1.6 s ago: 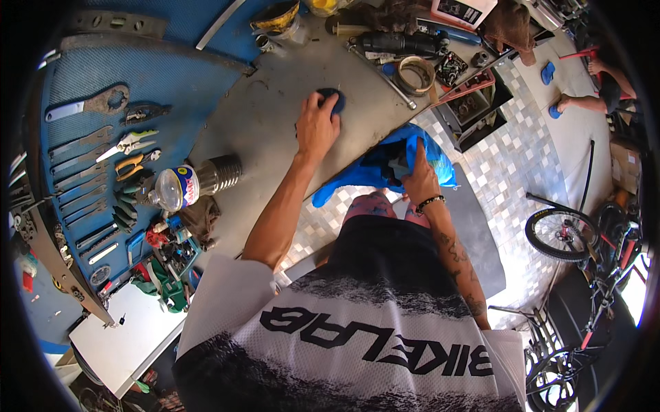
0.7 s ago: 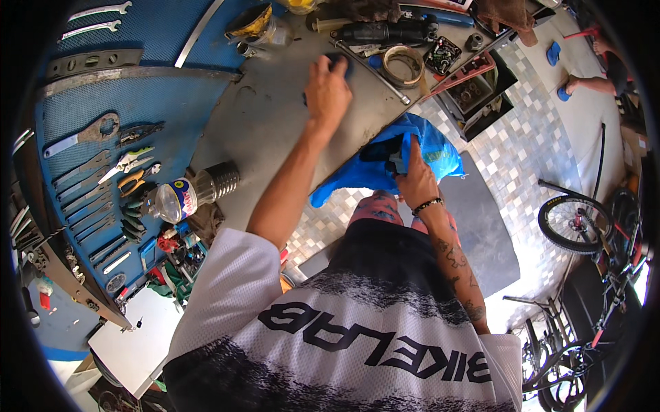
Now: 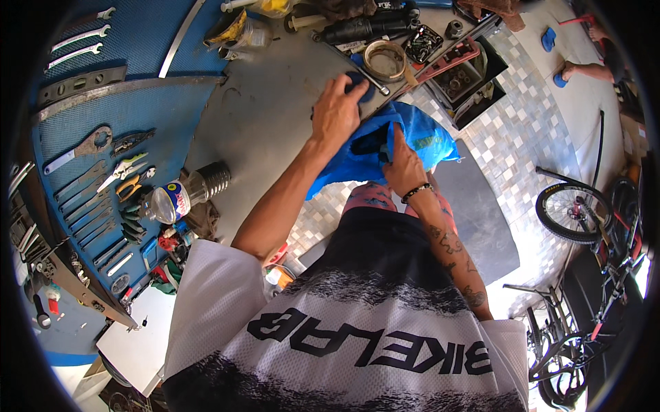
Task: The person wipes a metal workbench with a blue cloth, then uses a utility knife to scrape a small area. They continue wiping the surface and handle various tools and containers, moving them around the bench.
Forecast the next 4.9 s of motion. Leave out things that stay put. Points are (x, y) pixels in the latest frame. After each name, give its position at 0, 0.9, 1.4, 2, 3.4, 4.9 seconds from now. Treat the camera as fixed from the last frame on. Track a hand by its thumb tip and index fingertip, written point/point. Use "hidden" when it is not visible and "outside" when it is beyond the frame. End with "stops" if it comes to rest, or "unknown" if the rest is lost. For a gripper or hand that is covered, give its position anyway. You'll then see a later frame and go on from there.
dark blue cloth: (358, 87) (310, 138) (281, 165) (297, 148) (240, 121) (240, 121)
bright blue plastic bag: (390, 146) (379, 150) (377, 152) (370, 154) (367, 157) (374, 156)
clear jar with dirty yellow top: (236, 32) (236, 32) hidden hidden (234, 32) (211, 114)
left hand: (355, 104)/(368, 83) (305, 151)/(315, 128) (296, 177)/(287, 157) (320, 149)/(326, 125) (256, 54)/(249, 50) (296, 58)/(292, 50)

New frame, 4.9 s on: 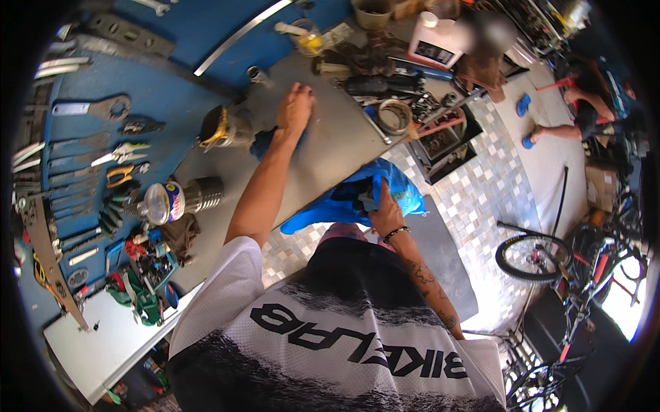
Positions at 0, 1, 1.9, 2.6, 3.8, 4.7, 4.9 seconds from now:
dark blue cloth: (266, 143) (266, 143) (266, 143) (268, 76) (313, 52) (319, 51) (311, 45)
bright blue plastic bag: (361, 199) (368, 193) (364, 198) (364, 196) (378, 191) stops
short metal tube socket: (259, 76) (254, 77) (229, 163) (235, 163) stops
left hand: (310, 99)/(309, 90) (269, 72)/(246, 78) (235, 161)/(225, 164) (273, 82)/(269, 74) (306, 60)/(303, 51) (307, 64)/(319, 56) (301, 60)/(310, 48)
right hand: (372, 212)/(385, 176) (381, 210)/(395, 173) (388, 209)/(396, 171) (393, 210)/(400, 172) (388, 212)/(399, 178) (390, 207)/(399, 171) (392, 205)/(401, 168)

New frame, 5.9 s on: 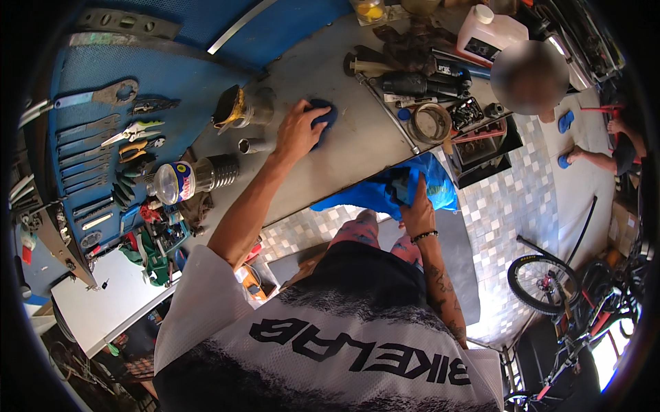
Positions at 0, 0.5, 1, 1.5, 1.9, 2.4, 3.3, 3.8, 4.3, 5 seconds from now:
dark blue cloth: (322, 118) (298, 127) (298, 127) (298, 127) (313, 125) (318, 79) (323, 105) (317, 82) (324, 88) (299, 84)
left hand: (328, 125)/(327, 109) (341, 114)/(338, 112) (345, 122)/(342, 118) (399, 213)/(397, 209) (335, 133)/(322, 114) (323, 90)/(316, 83) (326, 93)/(306, 83) (327, 86)/(310, 78) (330, 82)/(313, 71) (304, 82)/(290, 81)
right hand: (406, 207)/(422, 171) (409, 212)/(426, 175) (413, 217)/(428, 180) (416, 220)/(432, 183) (421, 221)/(434, 183) (419, 216)/(432, 180) (415, 216)/(427, 183) (415, 216)/(427, 182) (418, 211)/(432, 176) (423, 213)/(439, 178)

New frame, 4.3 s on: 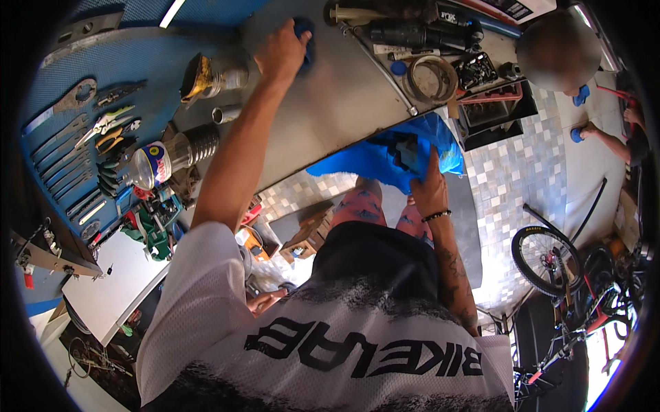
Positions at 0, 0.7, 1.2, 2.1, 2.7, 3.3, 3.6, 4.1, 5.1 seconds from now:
dark blue cloth: (304, 41) (276, 40) (250, 59) (248, 70) (254, 71) (243, 63) (260, 75) (276, 92) (258, 66)
bright blue plastic bag: (395, 153) (397, 154) (400, 153) (397, 154) (392, 155) (398, 152) (395, 152) (400, 148) (408, 141)
left hand: (312, 34)/(292, 24) (283, 37)/(267, 37) (252, 52)/(239, 56) (242, 58)/(234, 50) (249, 59)/(244, 51) (238, 49)/(233, 42) (258, 90)/(260, 80) (253, 186)/(253, 175) (218, 186)/(203, 188)
right hand: (418, 178)/(434, 139) (423, 179)/(442, 142) (428, 183)/(446, 149) (421, 177)/(438, 140) (415, 178)/(433, 142) (408, 176)/(420, 146) (404, 169)/(408, 142) (427, 167)/(435, 139) (275, 31)/(279, 30)

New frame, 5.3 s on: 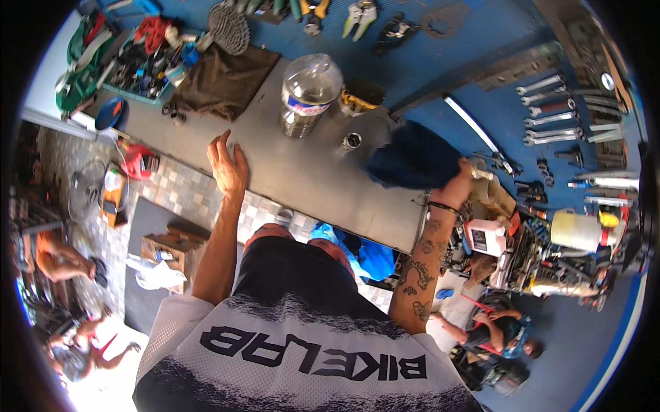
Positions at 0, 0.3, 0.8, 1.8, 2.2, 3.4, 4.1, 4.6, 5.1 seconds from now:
dark blue cloth: (415, 158) (399, 189) (395, 168) (388, 176) (387, 175) (393, 181) (391, 176) (392, 172) (394, 190)
left hand: (235, 148)/(227, 132) (238, 146)/(230, 133) (239, 146)/(230, 135) (238, 150)/(228, 137) (248, 147)/(236, 135) (243, 146)/(233, 135) (245, 147)/(235, 136) (241, 150)/(234, 136) (168, 59)/(166, 58)
right hand: (461, 162)/(458, 154) (393, 158)/(399, 145) (367, 150)/(365, 131) (375, 136)/(372, 125) (379, 129)/(374, 117) (386, 161)/(384, 146) (382, 146)/(385, 131) (383, 151)/(387, 133) (378, 187)/(381, 171)

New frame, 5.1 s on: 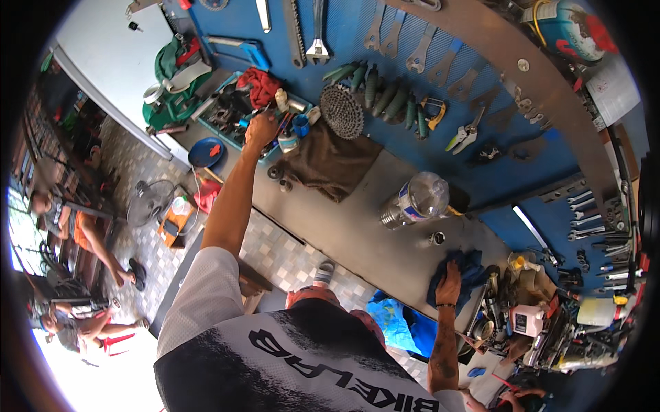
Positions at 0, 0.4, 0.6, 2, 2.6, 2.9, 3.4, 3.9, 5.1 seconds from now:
orange and blue utility knife: hidden hidden hidden (373, 253) (448, 347) (462, 336) (453, 227) (437, 205) (425, 202)
left hand: (274, 120)/(271, 118) (282, 130)/(275, 124) (282, 131)/(278, 122) (367, 267)/(363, 280) (446, 351)/(435, 358) (454, 344)/(456, 333) (461, 226)/(458, 224) (443, 203)/(436, 200) (432, 199)/(428, 198)
right hand: (446, 275)/(450, 261) (439, 272)/(454, 258) (452, 242)/(463, 233) (439, 310)/(442, 299) (446, 351)/(441, 343) (471, 339)/(464, 329) (446, 303)/(457, 296) (454, 299)/(457, 299) (453, 301)/(457, 300)

